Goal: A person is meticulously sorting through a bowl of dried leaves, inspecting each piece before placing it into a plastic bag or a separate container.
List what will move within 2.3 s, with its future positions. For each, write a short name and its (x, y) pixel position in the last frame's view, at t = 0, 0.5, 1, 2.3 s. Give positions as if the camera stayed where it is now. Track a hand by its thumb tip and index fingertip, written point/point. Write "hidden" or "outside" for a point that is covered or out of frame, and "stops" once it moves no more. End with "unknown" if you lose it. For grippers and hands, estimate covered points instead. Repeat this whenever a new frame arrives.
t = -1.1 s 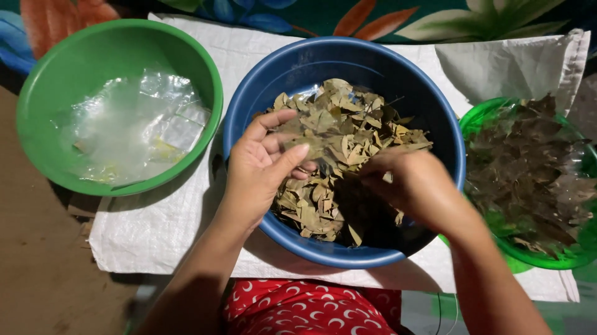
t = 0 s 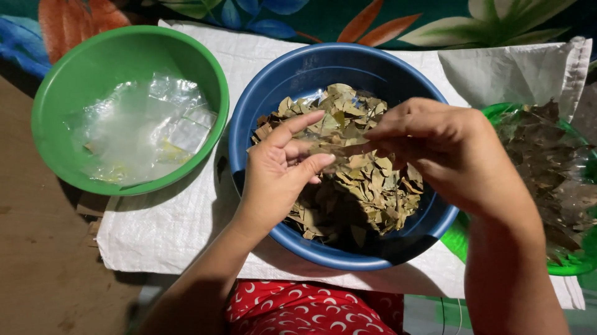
small clear plastic bag: (325, 151) (330, 156) (310, 142) (346, 160)
left hand: (332, 158)/(323, 112) (348, 168)/(343, 118) (306, 154)/(304, 136) (338, 163)/(341, 156)
right hand: (380, 149)/(366, 137) (348, 145)/(363, 139) (352, 191)/(345, 176) (381, 145)/(387, 132)

